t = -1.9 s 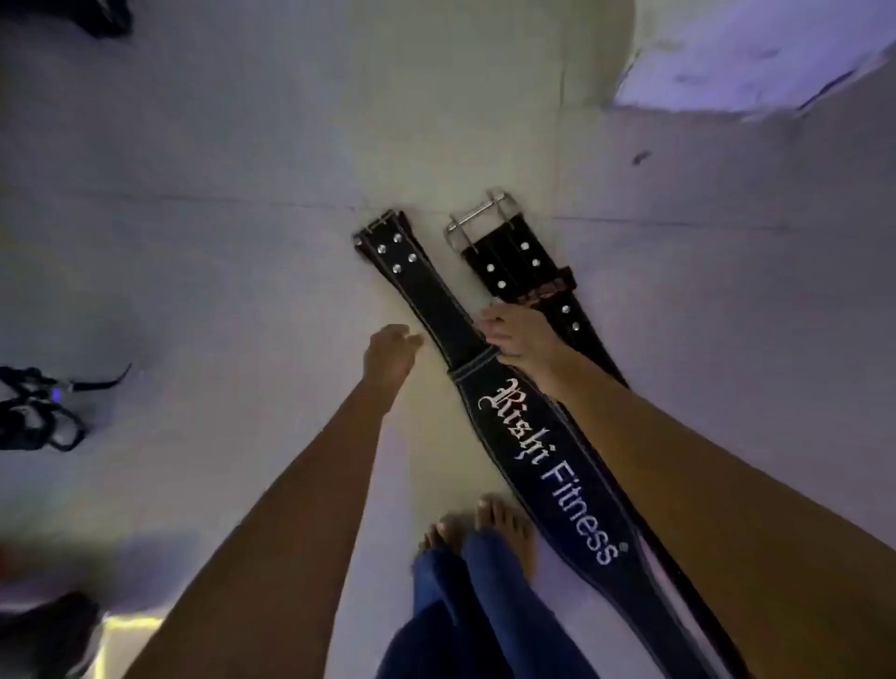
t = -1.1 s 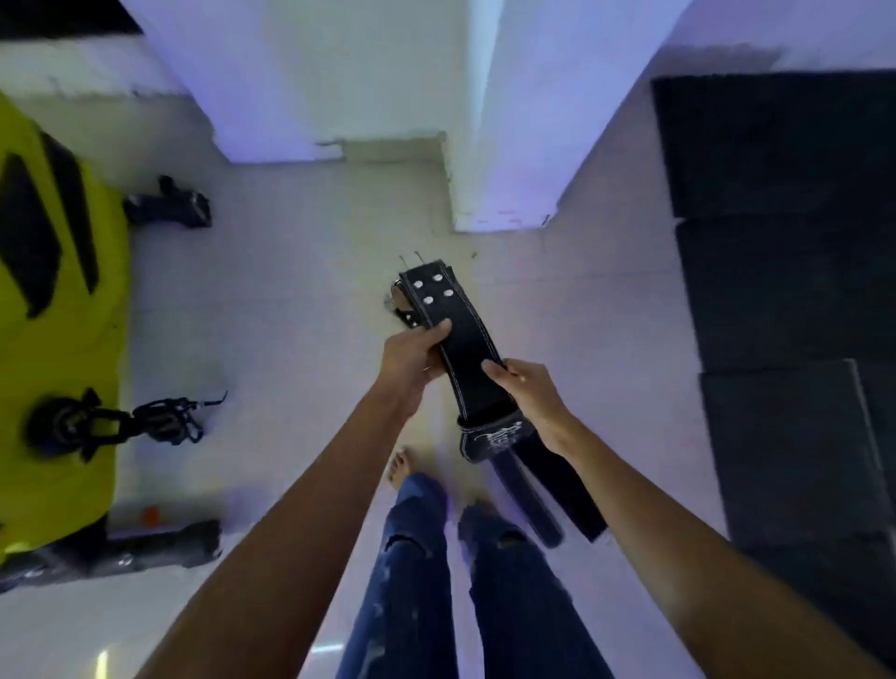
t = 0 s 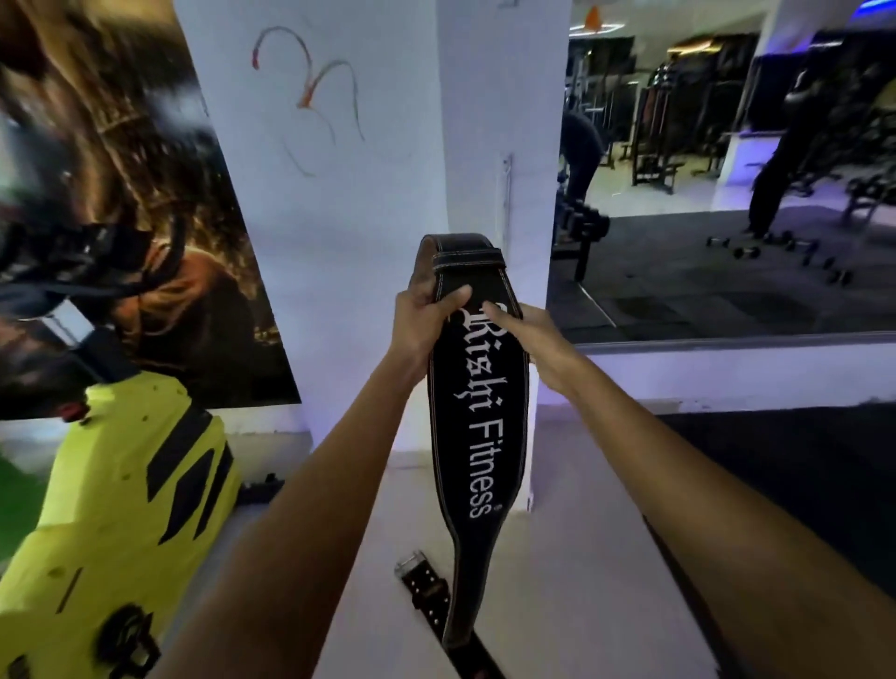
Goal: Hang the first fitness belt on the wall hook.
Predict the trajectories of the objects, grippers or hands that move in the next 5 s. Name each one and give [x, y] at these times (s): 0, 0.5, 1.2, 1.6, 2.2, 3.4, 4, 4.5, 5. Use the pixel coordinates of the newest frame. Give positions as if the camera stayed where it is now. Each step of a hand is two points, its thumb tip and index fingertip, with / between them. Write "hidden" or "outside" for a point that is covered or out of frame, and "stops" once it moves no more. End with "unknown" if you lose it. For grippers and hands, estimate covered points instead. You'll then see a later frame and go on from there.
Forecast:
black Rishi Fitness belt: [480, 427] [515, 373] [515, 386] [506, 443] [545, 465] [523, 404] [534, 391] [530, 384] [551, 362]
left hand: [469, 298]/[465, 285] [483, 334]/[492, 340] [493, 283]/[498, 285] [473, 263]/[505, 293] [526, 317]/[535, 308] [478, 171]/[496, 201] [549, 170]/[566, 218] [498, 178]/[513, 215] [516, 152]/[527, 184]
right hand: [482, 304]/[477, 307] [504, 226]/[504, 231] [557, 213]/[524, 263] [519, 245]/[514, 266] [542, 206]/[528, 216] [542, 165]/[537, 211] [570, 175]/[551, 213] [537, 155]/[529, 197] [569, 153]/[550, 181]

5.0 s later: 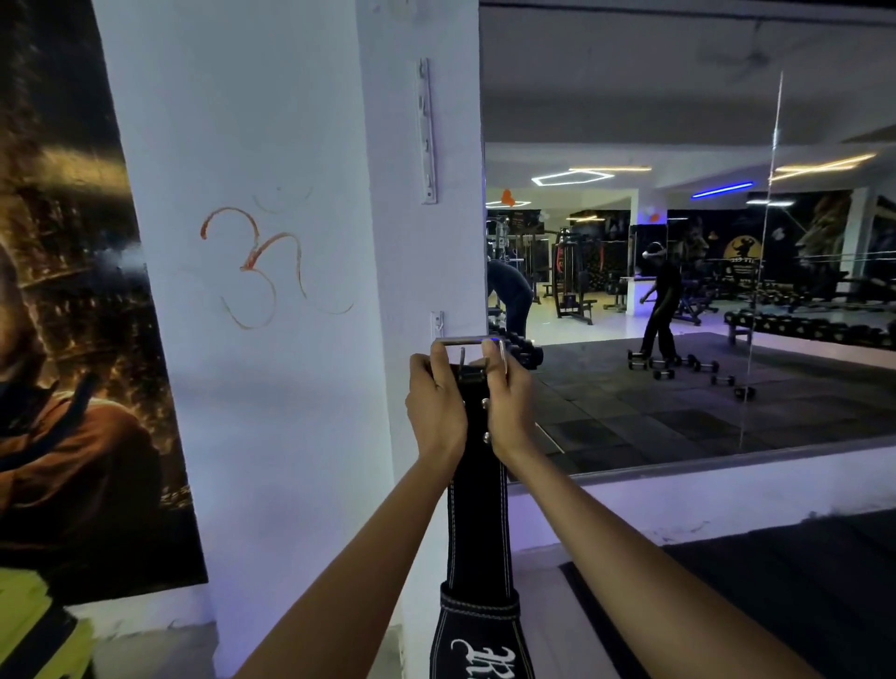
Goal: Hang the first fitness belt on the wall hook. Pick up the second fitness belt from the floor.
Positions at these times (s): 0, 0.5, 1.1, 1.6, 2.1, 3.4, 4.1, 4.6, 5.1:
black Rishi Fitness belt: [480, 595] [442, 310] [399, 247] [430, 237] [426, 240] [400, 320] [422, 371] stops
left hand: [434, 341]/[449, 366] [403, 244]/[426, 283] [397, 151]/[410, 175] [405, 144]/[405, 148] [422, 153]/[415, 158] [421, 334]/[423, 326] [387, 577]/[392, 572] outside outside
right hand: [484, 342]/[468, 367] [449, 239]/[451, 285] [440, 149]/[434, 180] [443, 134]/[446, 146] [428, 155]/[431, 159] [447, 340]/[448, 337] [487, 562]/[495, 601] outside outside

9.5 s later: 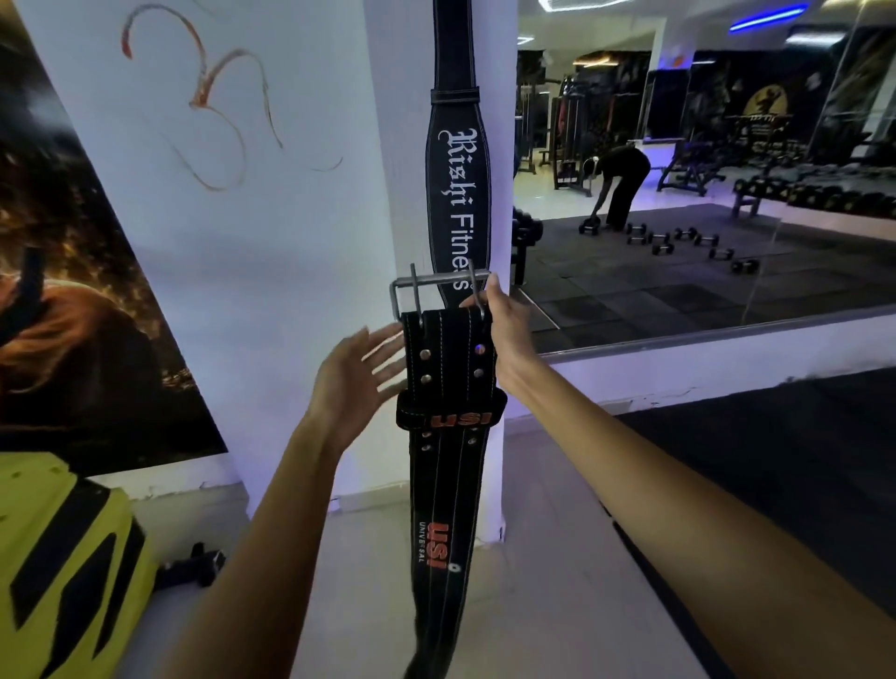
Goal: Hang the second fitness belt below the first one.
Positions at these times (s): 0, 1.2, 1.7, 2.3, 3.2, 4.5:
black USI belt with red logo: [444, 518] [486, 517] [475, 527] [476, 453] [446, 15] [454, 32]
left hand: [377, 334]/[408, 329] [472, 329]/[470, 347] [427, 314]/[449, 350] [409, 242]/[433, 268] outside outside
right hand: [488, 276]/[464, 311] [526, 296]/[503, 329] [489, 279]/[491, 331] [506, 232]/[485, 269] outside outside

